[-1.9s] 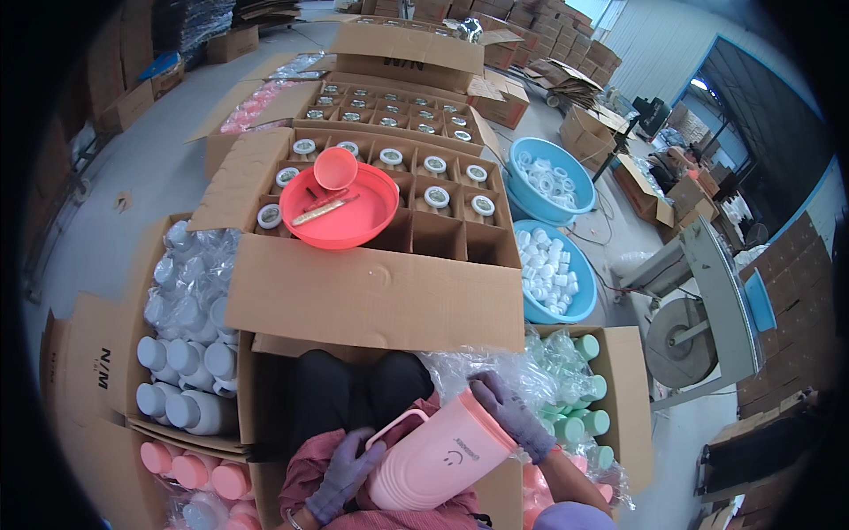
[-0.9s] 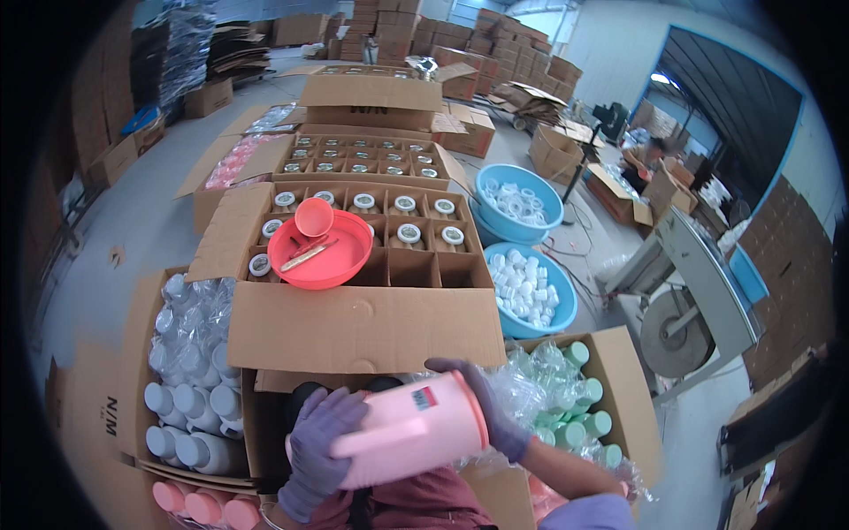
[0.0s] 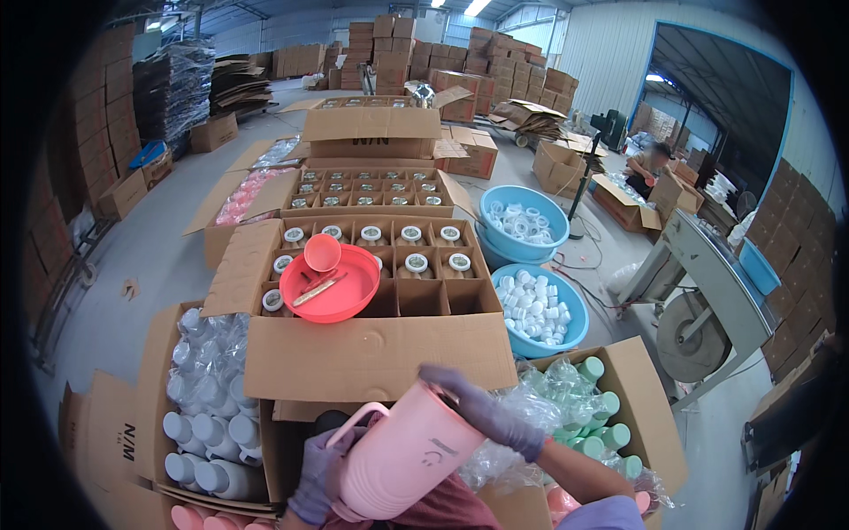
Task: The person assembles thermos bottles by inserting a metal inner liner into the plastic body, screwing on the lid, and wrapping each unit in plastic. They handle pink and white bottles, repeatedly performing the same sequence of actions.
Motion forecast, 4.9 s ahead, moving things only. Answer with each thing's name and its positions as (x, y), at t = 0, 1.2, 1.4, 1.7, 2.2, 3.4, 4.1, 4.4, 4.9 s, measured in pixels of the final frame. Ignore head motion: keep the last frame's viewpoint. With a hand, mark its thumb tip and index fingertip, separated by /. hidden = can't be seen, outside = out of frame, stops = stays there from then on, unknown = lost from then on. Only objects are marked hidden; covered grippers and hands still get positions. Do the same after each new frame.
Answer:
pink thermos body: (409, 453) (379, 500) (401, 495) (374, 440) (327, 403) (296, 424) (249, 397) (284, 414) (383, 491)
pink cup lid: (322, 252) (322, 252) (322, 252) (322, 252) (322, 252) (322, 252) (310, 325) (371, 384) (365, 435)
white stopper: hidden hidden hidden hidden hidden (379, 402) (333, 361) hidden hidden
left hand: (353, 430)/(367, 431) (367, 482)/(371, 470) (348, 484)/(351, 472) (338, 449)/(344, 426) (325, 425)/(330, 410) (300, 476)/(303, 472) (276, 451)/(272, 432) (300, 454)/(312, 450) (342, 522)/(356, 514)
right hand: (446, 404)/(425, 375) (396, 496)/(405, 486) (407, 478)/(410, 473) (424, 390)/(418, 387) (524, 343)/(531, 338) (386, 356)/(385, 343) (355, 355)/(334, 329) (368, 344)/(352, 350) (427, 363)/(437, 355)

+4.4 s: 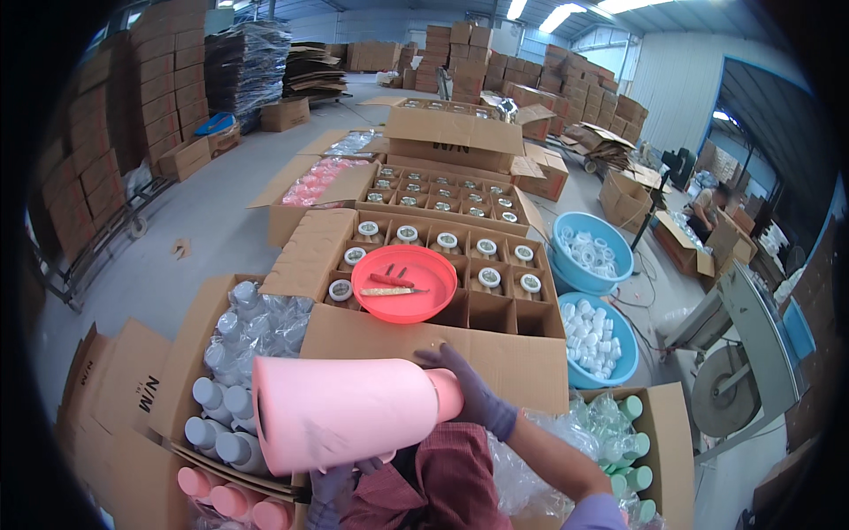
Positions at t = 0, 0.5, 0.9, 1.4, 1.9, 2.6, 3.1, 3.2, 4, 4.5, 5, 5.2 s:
pink thermos body: (348, 412) (425, 498) (441, 496) (441, 496) (441, 496) (397, 502) (245, 442) (262, 449) (277, 464) stops
pink cup lid: (444, 395) (430, 444) (430, 444) (430, 444) (430, 444) (383, 441) (204, 417) (237, 420) (273, 459) stops
white thermos body: (247, 453) (247, 453) (247, 453) (247, 453) (247, 453) (247, 453) (247, 453) (247, 453) (224, 438) (408, 419) (481, 406) (486, 413)
white cup lid: (232, 448) (232, 448) (232, 448) (232, 448) (232, 448) (232, 448) (232, 448) (232, 448) (208, 436) (361, 504) (400, 468) (417, 485)
white thermos base cap with black center: hidden hidden hidden hidden hidden hidden hidden hidden hidden (435, 346) (538, 346) (535, 356)
clear plastic bag: hidden (517, 445) (535, 432) (484, 268) (420, 401) (396, 474) (233, 434) (255, 439) (275, 455) stops
left hand: (344, 450)/(357, 447) (369, 521)/(385, 515) (506, 410)/(509, 374) (461, 317)/(477, 307) (361, 421)/(374, 412) (362, 503)/(361, 484) (231, 470)/(234, 472) (248, 465)/(247, 466) (216, 460)/(198, 418) outside/(329, 478) (421, 487)/(389, 451) (409, 473)/(432, 468)
right hand: (437, 352)/(416, 355) (489, 380)/(497, 373) (548, 388)/(554, 390) (540, 360)/(527, 316) (478, 417)/(478, 414) outside (340, 489)/(337, 478) (344, 486)/(340, 475) (345, 468)/(340, 441) (477, 362)/(458, 357) (563, 373)/(536, 374) (567, 375)/(540, 374)

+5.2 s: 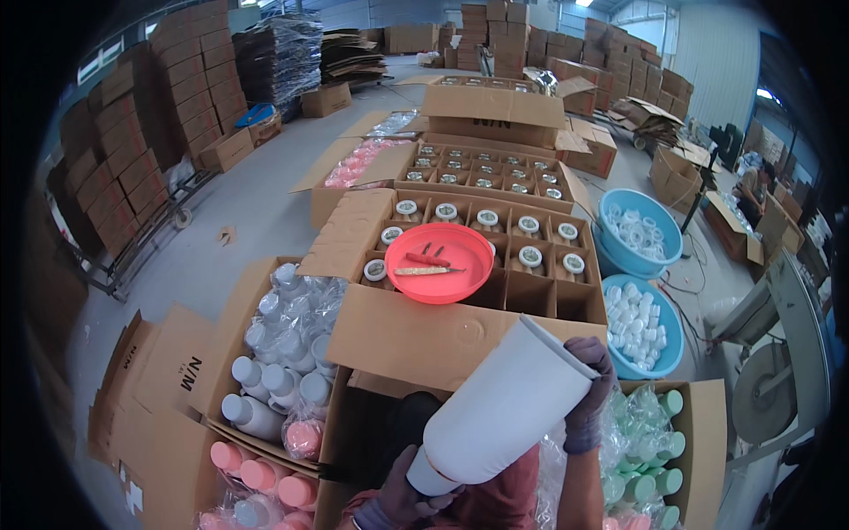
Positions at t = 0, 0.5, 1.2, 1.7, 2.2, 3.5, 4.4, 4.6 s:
white thermos body: (508, 403) (539, 375) (447, 484) (453, 485) (454, 485) (454, 485) (445, 482) (454, 484)
white cup lid: (432, 472) (397, 419) (459, 248) stops
white thermos base cap with black center: (561, 344) (600, 315) (455, 444) stops
left hand: (423, 459)/(451, 455) (364, 404)/(404, 403) (436, 432)/(453, 424) (451, 431)/(464, 417) (424, 405)/(445, 398) (435, 392)/(464, 387) (432, 413)/(459, 410) (390, 406)/(418, 397)
right hand: (597, 367)/(570, 363) (651, 339)/(607, 348) (462, 487)/(464, 441) (477, 444)/(472, 407) (526, 409)/(503, 392) (542, 410)/(518, 390) (466, 465)/(466, 405) (513, 443)/(525, 394)

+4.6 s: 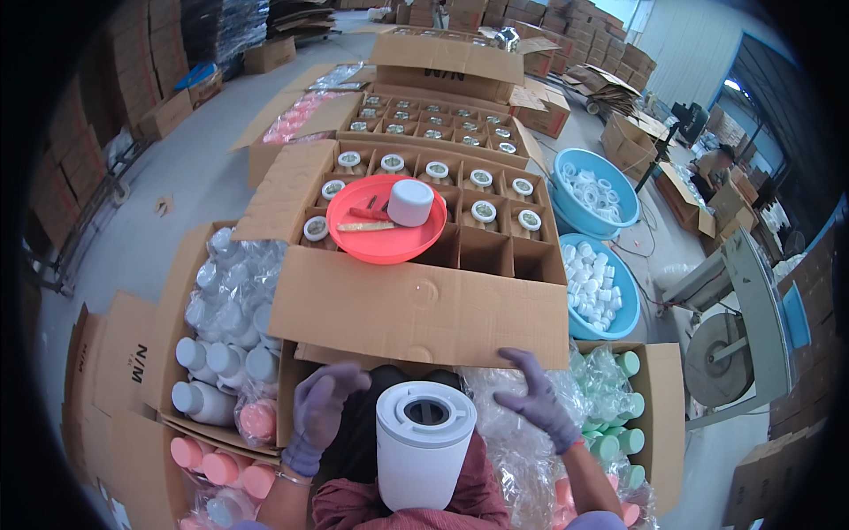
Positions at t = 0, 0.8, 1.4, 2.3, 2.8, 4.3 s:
white thermos base cap with black center: (426, 412) (447, 377) (427, 291) (442, 301) (415, 266) (422, 426)
silver inner liner: (528, 224) (528, 224) (528, 224) (527, 233) (493, 267) hidden
left hand: (347, 381)/(376, 368) (432, 403)/(442, 362) (430, 301)/(427, 296) (429, 307)/(428, 295) (444, 300)/(455, 272) (423, 463)/(425, 433)
right hand: (480, 410)/(489, 358) (488, 342)/(453, 345) (426, 329)/(460, 261) (523, 237)/(539, 211) (457, 378)/(465, 320) (437, 391)/(404, 391)

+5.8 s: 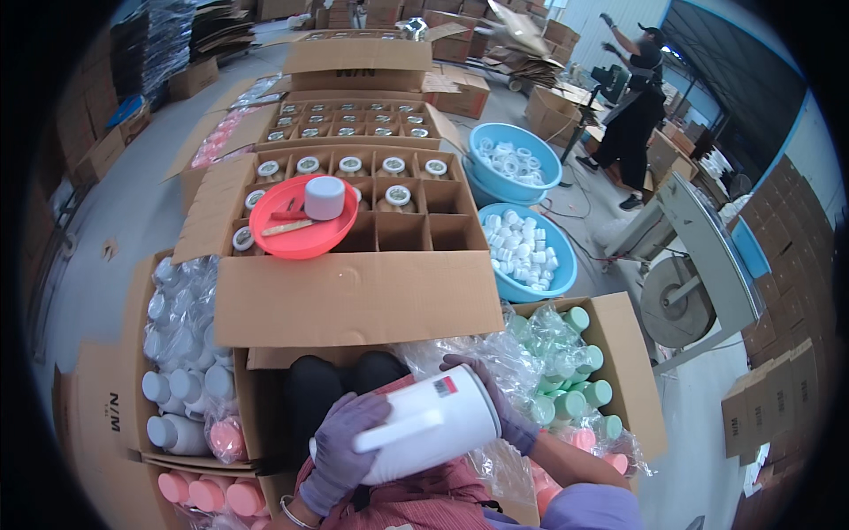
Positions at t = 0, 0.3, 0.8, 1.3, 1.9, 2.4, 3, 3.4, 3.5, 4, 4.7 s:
white thermos body: (418, 427) (409, 433) (372, 463) (365, 466) (354, 430) (356, 461) (359, 461) (364, 451) (362, 444) (315, 429) (272, 376)
white thermos base cap with black center: (484, 400) (446, 395) (369, 428) (355, 428) (345, 411) (360, 422) (358, 427) (360, 415) (352, 399) (258, 392) hidden
left hand: (382, 430)/(387, 412) (359, 420)/(363, 410) (358, 425)/(355, 419) (350, 429)/(337, 424) (340, 393)/(345, 383) (355, 398)/(361, 378) (361, 401)/(360, 380) (342, 388)/(355, 374) (307, 384)/(318, 364) (265, 447)/(279, 453) (258, 445)/(266, 430)
right hand: (464, 372)/(441, 361) (457, 377)/(435, 360) (381, 401)/(356, 388) (371, 396)/(344, 390) (333, 403)/(312, 360) (375, 436)/(311, 361) (371, 427)/(308, 366) (338, 396)/(324, 357) (377, 362)/(362, 340) (439, 320)/(430, 301) (489, 275)/(494, 265)

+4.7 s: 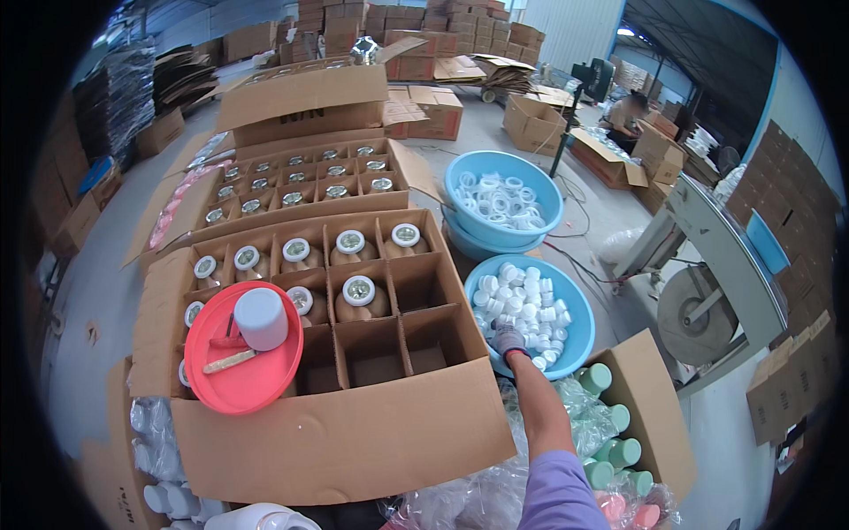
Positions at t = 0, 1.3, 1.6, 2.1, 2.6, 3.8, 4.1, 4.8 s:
white thermos body: (263, 519) outside outside (194, 500) (180, 495) outside stops
white cup lid: (261, 318) (261, 318) (261, 318) (261, 318) (206, 406) outside stops
white stopper: hidden (315, 521) (287, 517) (255, 476) (231, 436) hidden hidden hidden
clear plastic bag: hidden hidden hidden hidden hidden outside (470, 493) (427, 515)
left hand: outside outside outside outside/(232, 526) outside/(215, 526) outside outside/(400, 529) (362, 459)/(357, 430)
right hand: (495, 337)/(500, 322) outside/(323, 528) outside/(278, 498) (230, 440)/(208, 412) (231, 423)/(204, 349) (384, 503)/(403, 499) (460, 504)/(473, 496) (486, 521)/(469, 514)

